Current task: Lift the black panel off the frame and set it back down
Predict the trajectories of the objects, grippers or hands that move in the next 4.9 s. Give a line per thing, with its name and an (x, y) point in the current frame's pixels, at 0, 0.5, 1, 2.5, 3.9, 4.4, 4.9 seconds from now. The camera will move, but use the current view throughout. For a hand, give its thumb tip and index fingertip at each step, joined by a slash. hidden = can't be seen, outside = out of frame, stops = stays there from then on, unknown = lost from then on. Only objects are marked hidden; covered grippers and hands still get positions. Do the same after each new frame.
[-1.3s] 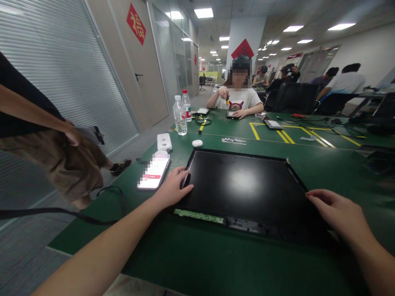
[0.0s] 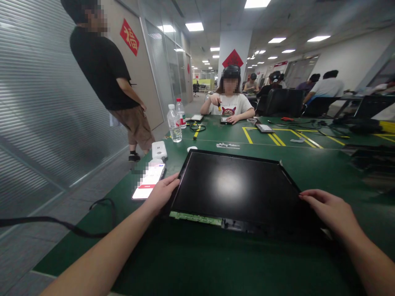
black display panel: (238, 187) (238, 184) (238, 184) (238, 184) hidden hidden (344, 180)
left hand: (180, 179)/(185, 173) (182, 179)/(180, 173) (186, 178)/(183, 172) (190, 183)/(190, 174) (188, 182)/(192, 177) (192, 200)/(196, 189) (195, 203)/(197, 192)

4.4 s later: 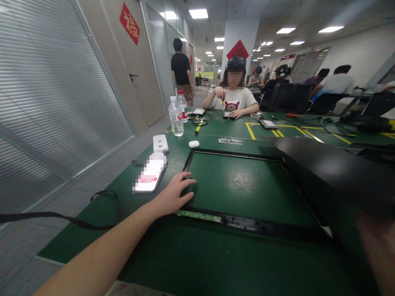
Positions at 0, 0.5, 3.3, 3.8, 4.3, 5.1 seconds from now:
black display panel: hidden (348, 178) (311, 165) (266, 171) (240, 174) (232, 176)
left hand: (193, 194)/(197, 183) (196, 196)/(198, 186) (194, 188)/(197, 173) (177, 162)/(190, 164) (172, 165)/(180, 155) (177, 168)/(181, 158)

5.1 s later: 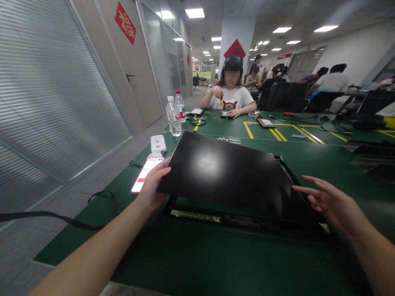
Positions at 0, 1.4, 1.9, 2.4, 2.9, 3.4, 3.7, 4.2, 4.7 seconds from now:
left hand: (175, 167)/(179, 157) (185, 179)/(185, 168) (185, 178)/(184, 167) (186, 179)/(187, 167) stops
right hand: (310, 182)/(302, 178) (310, 184)/(307, 184) (310, 185)/(309, 186) (305, 187)/(304, 190) (301, 189)/(302, 192) stops

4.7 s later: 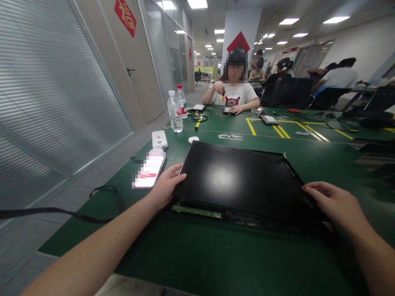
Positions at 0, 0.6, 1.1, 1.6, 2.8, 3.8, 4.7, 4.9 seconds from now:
left hand: (189, 176)/(188, 165) (188, 177)/(188, 166) (189, 178)/(188, 166) (190, 177)/(188, 166) (191, 183)/(189, 175) (185, 182)/(189, 174) (190, 190)/(195, 177) (189, 198)/(195, 181)

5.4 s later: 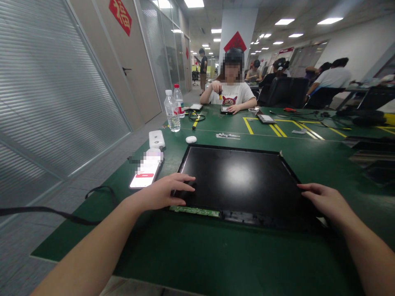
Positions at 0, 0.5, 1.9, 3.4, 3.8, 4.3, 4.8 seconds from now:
left hand: (183, 202)/(196, 192) (184, 200)/(196, 192) (179, 176)/(187, 170) (181, 172)/(183, 161) (182, 170)/(183, 161) (187, 174)/(182, 161) (185, 168)/(190, 163)

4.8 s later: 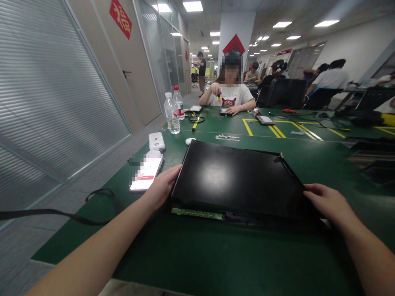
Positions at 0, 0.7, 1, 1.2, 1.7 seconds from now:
black display panel: (236, 176) (236, 178) (235, 174) (237, 170) (247, 167)
left hand: (185, 170)/(189, 165) (188, 175)/(189, 163) (188, 174)/(190, 160) (188, 174)/(190, 159) (180, 170)/(182, 156)
right hand: (304, 190)/(301, 189) (302, 190)/(299, 188) (301, 186)/(297, 181) (300, 183)/(297, 183) (315, 181)/(305, 173)

